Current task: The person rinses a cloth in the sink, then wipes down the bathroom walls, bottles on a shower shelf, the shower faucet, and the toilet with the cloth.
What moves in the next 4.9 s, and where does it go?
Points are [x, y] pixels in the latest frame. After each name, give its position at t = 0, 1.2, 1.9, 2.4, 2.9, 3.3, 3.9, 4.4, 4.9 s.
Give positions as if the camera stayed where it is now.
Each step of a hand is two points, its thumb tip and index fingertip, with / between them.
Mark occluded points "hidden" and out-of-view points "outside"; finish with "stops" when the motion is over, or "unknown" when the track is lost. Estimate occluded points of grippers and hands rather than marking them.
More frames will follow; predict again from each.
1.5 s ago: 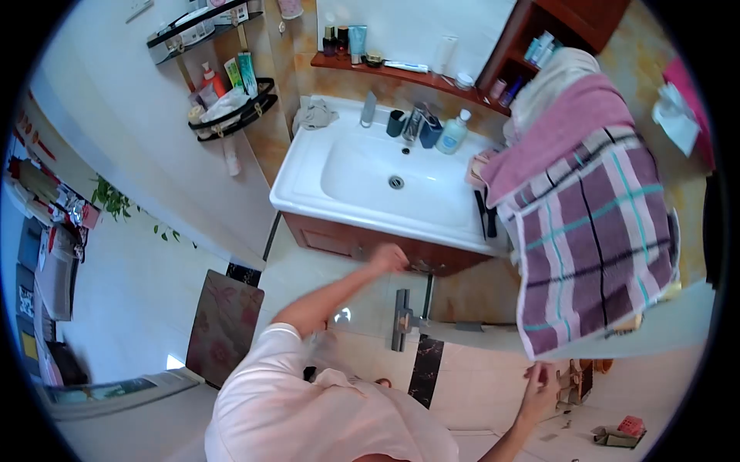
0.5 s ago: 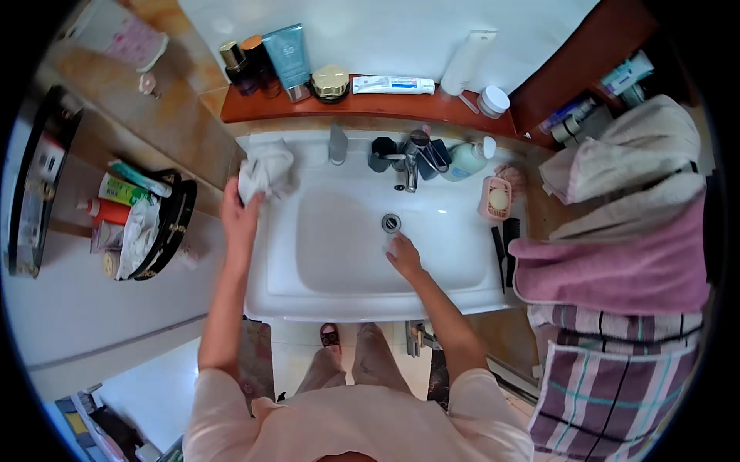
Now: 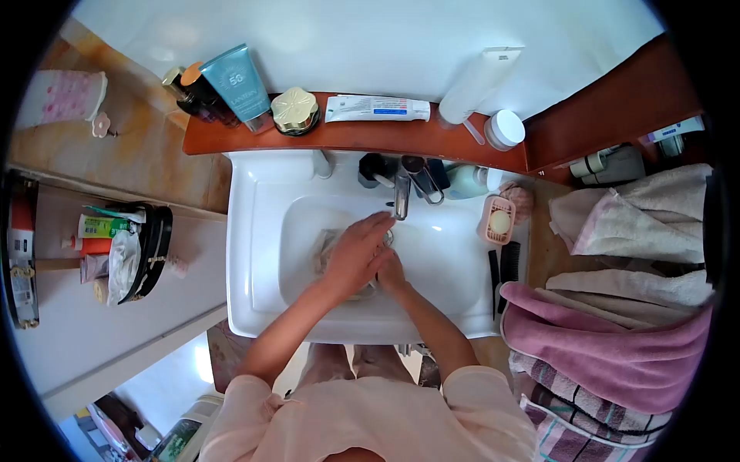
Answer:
white cloth: [333, 256] [346, 271] [418, 291] [436, 277] [402, 265] [394, 263] [376, 274] [394, 272] [409, 263]
chrome sink faucet handle: [408, 170] [428, 171] [405, 167] stops
left hand: [388, 254]/[392, 219] [433, 201]/[435, 200] [385, 207]/[390, 205] [400, 283]/[409, 265] [354, 271]/[353, 267] [376, 253]/[392, 268] [357, 256]/[362, 259] [380, 273]/[385, 264] [359, 263]/[365, 263]
right hand: [375, 263]/[375, 243] [365, 283]/[371, 272] [432, 319]/[435, 310] [456, 302]/[456, 284] [440, 274]/[434, 261] [404, 296]/[395, 284] [398, 338]/[390, 327] [404, 270]/[401, 270] [440, 263]/[440, 272]

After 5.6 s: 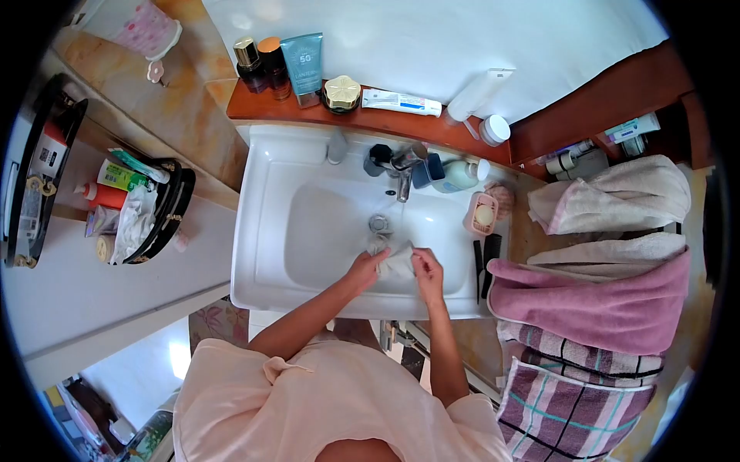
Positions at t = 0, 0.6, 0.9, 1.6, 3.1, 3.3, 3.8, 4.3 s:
white cloth: [394, 261] [402, 255] [403, 243] [410, 230] [405, 267] [408, 256] [389, 243] [376, 262]
left hand: [388, 253]/[392, 250] [394, 269]/[406, 246] [406, 265]/[410, 248] [362, 241]/[361, 223] [347, 268]/[346, 239] [351, 249]/[357, 225] [342, 273]/[347, 259] [334, 297]/[337, 288]
right hand: [414, 257]/[412, 253] [424, 248]/[411, 254] [434, 240]/[422, 238] [473, 226]/[467, 231] [462, 266]/[469, 245] [466, 251]/[470, 233] [445, 275]/[449, 259] [428, 301]/[429, 287]

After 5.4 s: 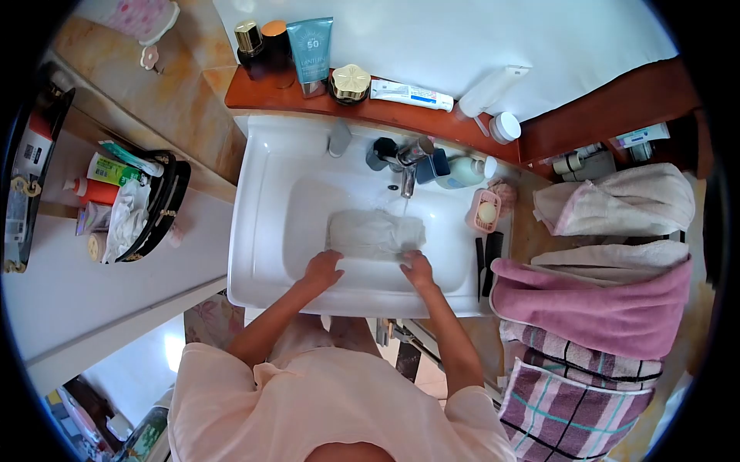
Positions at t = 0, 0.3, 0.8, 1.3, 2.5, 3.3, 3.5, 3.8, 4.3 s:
white cloth: [375, 234] [370, 234] [354, 252] [369, 241] [380, 247] [354, 223] [362, 233] [370, 228] [382, 245]
left hand: [341, 274]/[340, 258] [352, 274]/[347, 261] [345, 232]/[359, 233] [347, 230]/[343, 235] [373, 229]/[366, 237] [354, 229]/[340, 225] [356, 224]/[346, 227] [365, 218]/[371, 217] [383, 232]/[381, 232]
right hand: [399, 268]/[403, 254] [374, 243]/[374, 223] [343, 261]/[345, 259] [389, 227]/[389, 231] [396, 225]/[392, 237] [373, 249]/[379, 228] [370, 243]/[374, 222] [357, 245]/[361, 238] [398, 239]/[393, 241]

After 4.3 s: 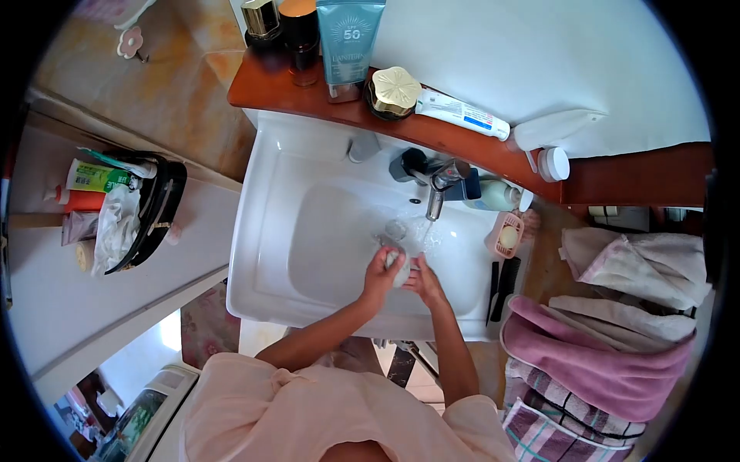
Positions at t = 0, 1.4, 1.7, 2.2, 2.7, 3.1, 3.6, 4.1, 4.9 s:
white cloth: [398, 266] [391, 262] [397, 246] [381, 267] [397, 265] [390, 248] [392, 265] [399, 257] [399, 265]
left hand: [402, 256]/[399, 255] [387, 241]/[390, 245] [379, 251]/[368, 252] [381, 237]/[394, 243] [388, 242]/[394, 247] [379, 247]/[370, 249] [399, 238]/[408, 244] [392, 240]/[389, 239] [397, 257]/[405, 257]
right hand: [415, 259]/[409, 260] [405, 247]/[399, 257] [415, 243]/[423, 243] [384, 286]/[381, 269] [408, 245]/[402, 251] [399, 262]/[405, 248] [381, 286]/[387, 278] [416, 238]/[413, 251] [415, 286]/[421, 272]

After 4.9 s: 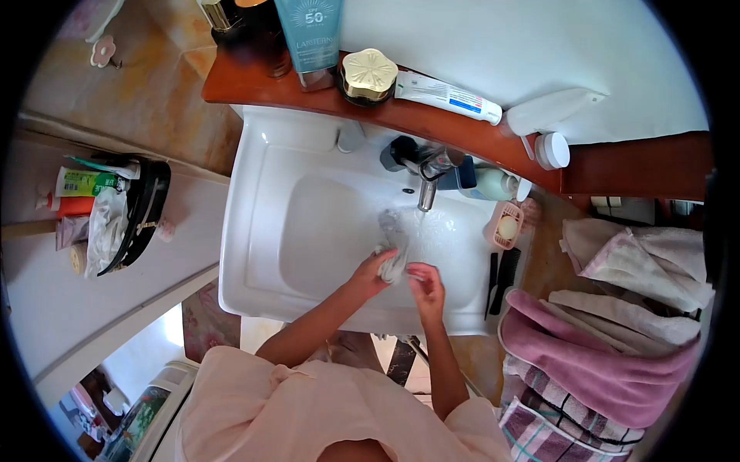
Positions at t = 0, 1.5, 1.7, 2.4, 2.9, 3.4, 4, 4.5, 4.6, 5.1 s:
white cloth: [392, 258] [433, 308] [426, 307] [414, 267] [378, 265] [322, 243] [329, 217] [422, 403] [425, 430] outside
left hand: [389, 249]/[398, 249] [428, 289]/[459, 303] [432, 309]/[446, 311] [422, 282]/[414, 274] [355, 271]/[360, 253] [315, 266]/[302, 239] [327, 248]/[321, 229] [405, 421]/[416, 401] [407, 434]/[415, 420] outside
right hand: [408, 280]/[414, 265] [499, 294]/[481, 274] [458, 253]/[443, 244] [426, 229]/[416, 234] [397, 259]/[403, 253] [397, 211]/[429, 176] [379, 259]/[392, 246] [413, 411]/[423, 406] [422, 438]/[425, 438] outside

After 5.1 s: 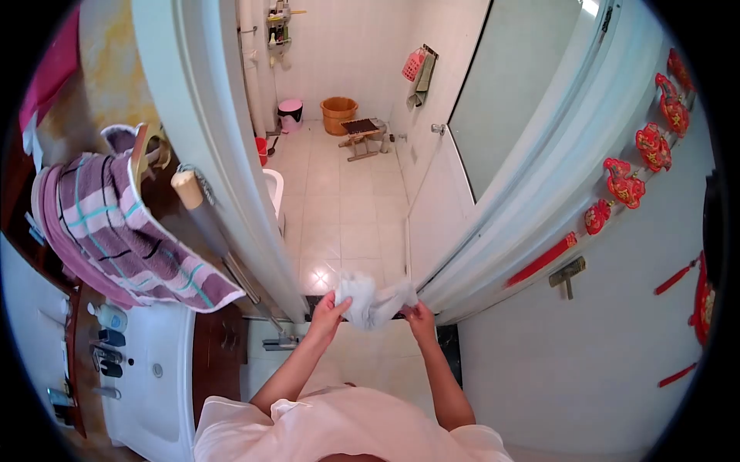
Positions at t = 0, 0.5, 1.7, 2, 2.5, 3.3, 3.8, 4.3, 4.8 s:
white cloth: [372, 303] [379, 209] [363, 103] [346, 90] [350, 74] [379, 81] [384, 80] [379, 77] [365, 61]
left hand: [350, 302]/[349, 293] [372, 206]/[369, 200] [355, 100]/[363, 100] [348, 86]/[356, 86] [353, 69]/[359, 74] [377, 80]/[380, 81] [358, 75]/[359, 77] [367, 74]/[367, 78] [369, 60]/[371, 61]
right hand: [403, 310]/[403, 300] [383, 214]/[383, 210] [359, 93]/[353, 95] [365, 88]/[362, 88] [364, 73]/[365, 73] [384, 80]/[385, 80] [420, 85]/[420, 85] [388, 79]/[389, 79] [375, 66]/[380, 62]

